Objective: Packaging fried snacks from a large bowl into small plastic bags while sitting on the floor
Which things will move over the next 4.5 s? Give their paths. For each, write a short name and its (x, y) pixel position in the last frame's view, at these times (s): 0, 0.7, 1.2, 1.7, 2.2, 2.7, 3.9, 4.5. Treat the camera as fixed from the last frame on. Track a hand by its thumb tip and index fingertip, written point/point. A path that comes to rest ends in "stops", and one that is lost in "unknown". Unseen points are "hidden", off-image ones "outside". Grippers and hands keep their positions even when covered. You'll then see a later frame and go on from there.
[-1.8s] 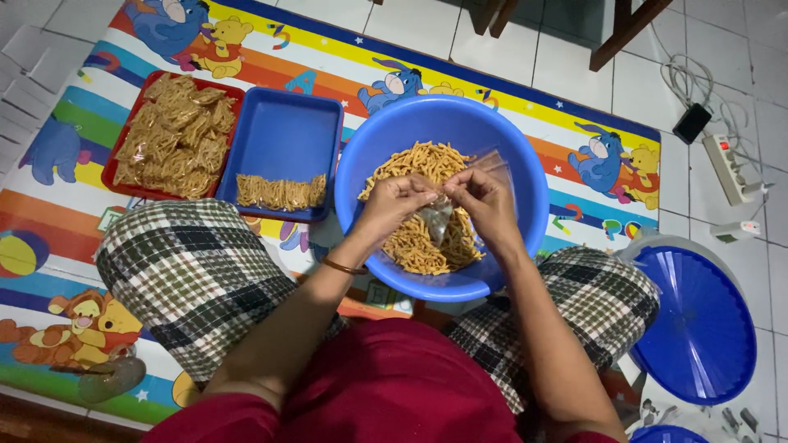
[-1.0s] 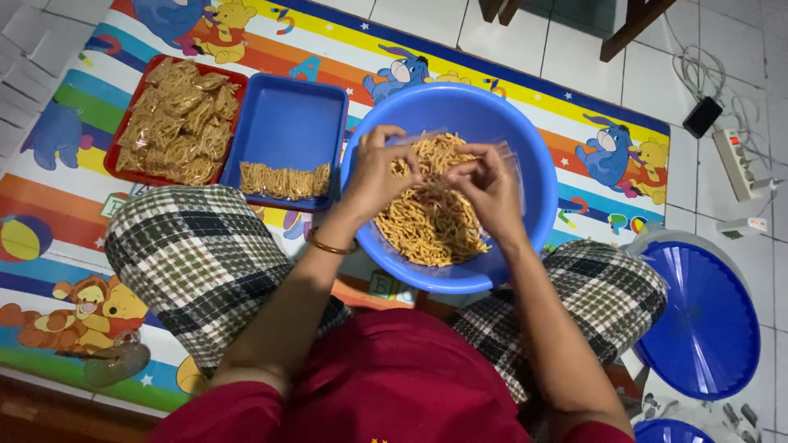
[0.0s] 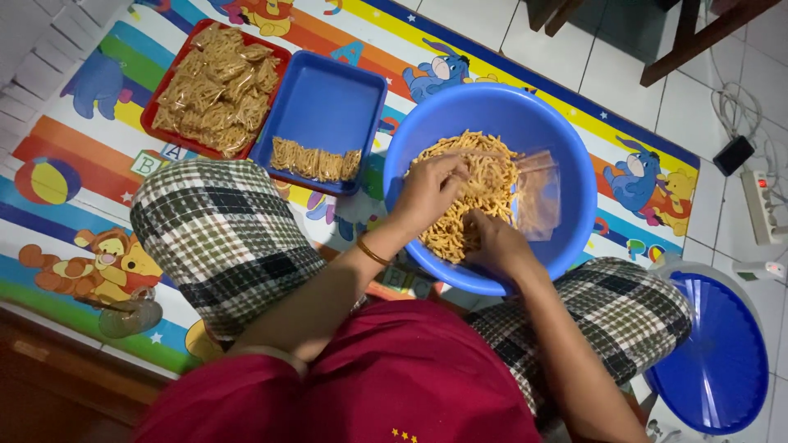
small clear plastic bag: (478, 176) (460, 179) (462, 201) (475, 206) (481, 207) stops
handful of fried snack sticks: (470, 229) (483, 224) (499, 208) (504, 202) (498, 203) stops
left hand: (454, 180)/(469, 179) (443, 174)/(454, 178) (454, 197)/(474, 190) (476, 210)/(483, 198) (478, 213)/(491, 187) (479, 216)/(495, 192) (484, 213)/(505, 190) (480, 207)/(505, 189)
right hand: (466, 262)/(469, 225) (480, 245)/(482, 211) (495, 229)/(507, 196) (493, 219)/(507, 188) (497, 218)/(506, 190) (495, 216)/(492, 206) (496, 211)/(502, 208) (487, 205)/(486, 205)

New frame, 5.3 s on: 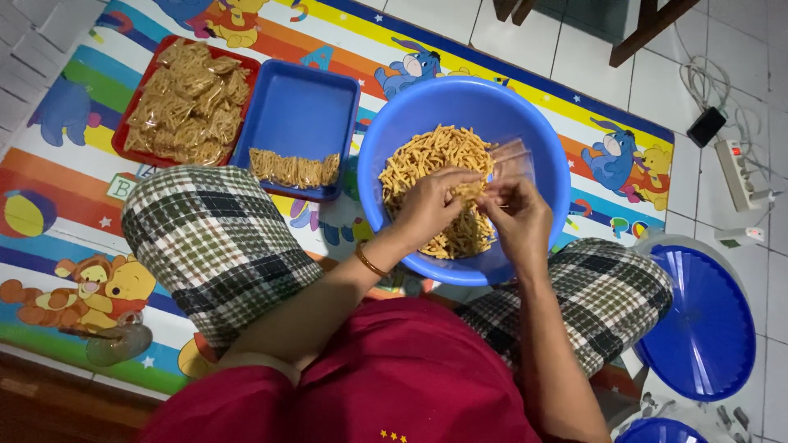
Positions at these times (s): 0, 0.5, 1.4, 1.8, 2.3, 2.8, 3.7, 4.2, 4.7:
small clear plastic bag: (465, 194) (458, 191) (452, 184) (457, 180) (453, 176) (456, 154) (463, 177) (460, 172) (451, 166)
handful of fried snack sticks: (467, 192) (459, 188) (448, 184) (448, 184) (444, 180) (445, 162) (450, 179) (450, 176) (441, 169)
left hand: (455, 193)/(478, 170) (460, 196)/(479, 169) (438, 155)/(423, 139) (436, 175)/(448, 166) (440, 176)/(451, 164) (448, 180)/(451, 144) (450, 198)/(456, 165) (451, 193)/(454, 163) (442, 186)/(443, 154)
right hand: (477, 199)/(492, 184) (464, 203)/(464, 188) (480, 184)/(482, 178) (488, 189)/(493, 178) (496, 161)/(510, 141) (451, 258)/(463, 217) (522, 170)/(527, 159) (470, 236)/(476, 227) (448, 258)/(461, 233)

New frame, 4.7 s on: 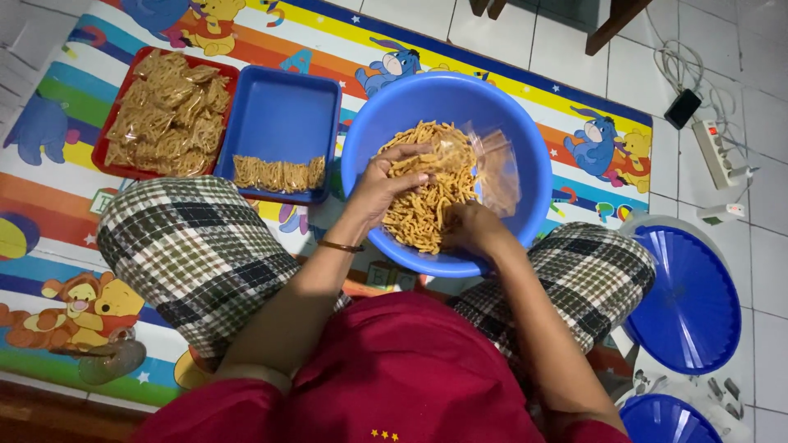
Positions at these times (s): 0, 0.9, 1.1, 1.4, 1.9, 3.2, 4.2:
small clear plastic bag: (436, 158) (436, 159) (440, 161) (442, 167) (444, 165) (445, 168) (447, 171)
small bunch of fried snack sticks: hidden (484, 198) (497, 172) (496, 167) (479, 146) (465, 155) (452, 167)
left hand: (428, 178)/(427, 146) (419, 163)/(421, 143) (424, 174)/(423, 146) (422, 186)/(425, 158) (430, 181)/(431, 162) (436, 182)/(438, 149) (436, 177)/(440, 156)
right hand: (440, 251)/(451, 225) (490, 206)/(486, 193) (498, 191)/(501, 174) (497, 188)/(498, 171) (480, 164)/(490, 151) (482, 162)/(482, 148) (471, 161)/(467, 155)

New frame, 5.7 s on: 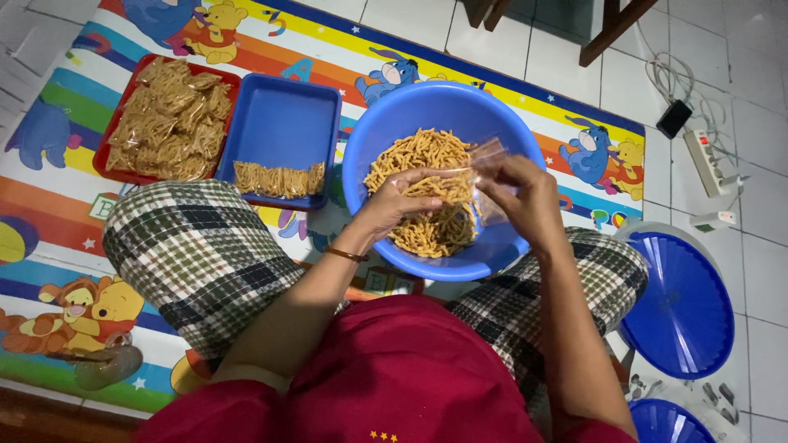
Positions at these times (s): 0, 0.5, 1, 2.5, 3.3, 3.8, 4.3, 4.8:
small clear plastic bag: (446, 187) (447, 188) (449, 187) (442, 170) (430, 166) stops
left hand: (440, 203)/(446, 171) (441, 207)/(445, 172) (439, 205)/(445, 173) (427, 186)/(425, 158) (420, 180)/(420, 151) (422, 185)/(421, 156) (419, 180)/(416, 152) (424, 184)/(421, 155)
right hand: (474, 185)/(480, 175) (481, 189)/(483, 177) (499, 175)/(502, 169) (512, 197)/(508, 187) (496, 145)/(493, 135) (458, 202)/(461, 193) (444, 220)/(451, 205) (506, 169)/(518, 156)

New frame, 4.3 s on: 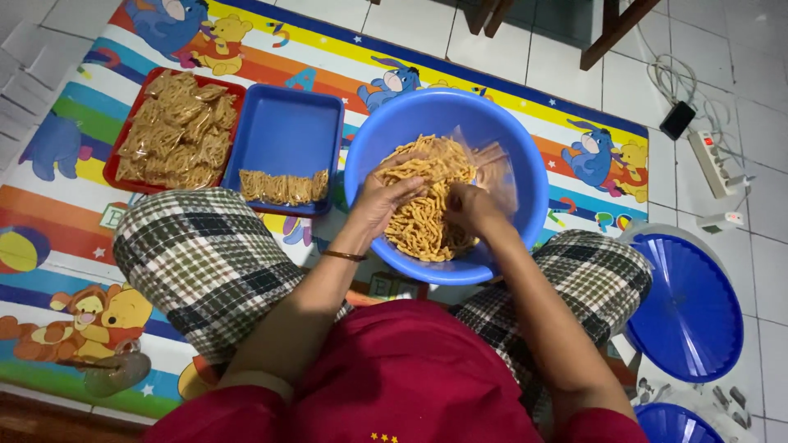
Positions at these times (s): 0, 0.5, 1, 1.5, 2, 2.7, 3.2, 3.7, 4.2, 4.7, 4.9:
pair of fried snack sticks: hidden hidden hidden hidden hidden hidden (509, 136) (501, 140) (486, 143) (458, 155) hidden
left hand: (419, 182)/(415, 154) (424, 186)/(421, 157) (427, 192)/(428, 163) (404, 157)/(434, 151) (406, 160)/(423, 142) (392, 150)/(404, 137) (421, 179)/(418, 152) (425, 182)/(422, 152) (429, 188)/(432, 160) stops
right hand: (445, 221)/(452, 206) (506, 169)/(517, 156) (475, 154)/(480, 142) (456, 166)/(470, 156) (451, 160)/(467, 153) (435, 212)/(435, 204) (503, 142)/(508, 133) (503, 145)/(511, 137) (477, 153)/(492, 141) (462, 161)/(470, 146) (485, 145)/(481, 139)

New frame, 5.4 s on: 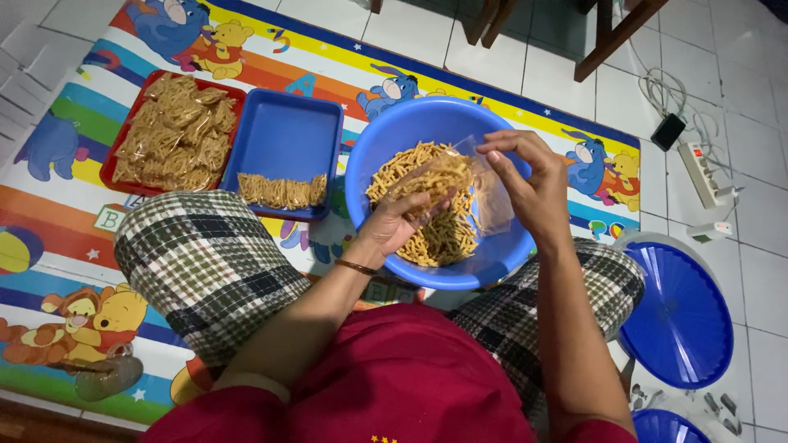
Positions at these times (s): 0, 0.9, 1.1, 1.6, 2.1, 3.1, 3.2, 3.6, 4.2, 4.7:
small clear plastic bag: (438, 178) (437, 189) (436, 193) (436, 194) (410, 168) (420, 168) (423, 168) (415, 163) (432, 170) (429, 186)
single fried snack stick: hidden hidden hidden hidden hidden hidden hidden hidden (502, 150) (444, 167)
left hand: (431, 193)/(436, 162) (438, 199)/(440, 169) (443, 202)/(444, 173) (437, 197)/(438, 169) (403, 170)/(401, 161) (410, 175)/(407, 160) (414, 178)/(406, 158) (405, 177)/(395, 156) (423, 187)/(414, 157) (434, 200)/(427, 170)
right hand: (489, 149)/(480, 146) (464, 194)/(468, 184) (468, 182)/(471, 176) (454, 182)/(462, 178) (463, 185)/(465, 172) (458, 196)/(460, 190) (462, 194)/(466, 196) (448, 175)/(446, 164) (520, 154)/(526, 143) (448, 170)/(456, 156)

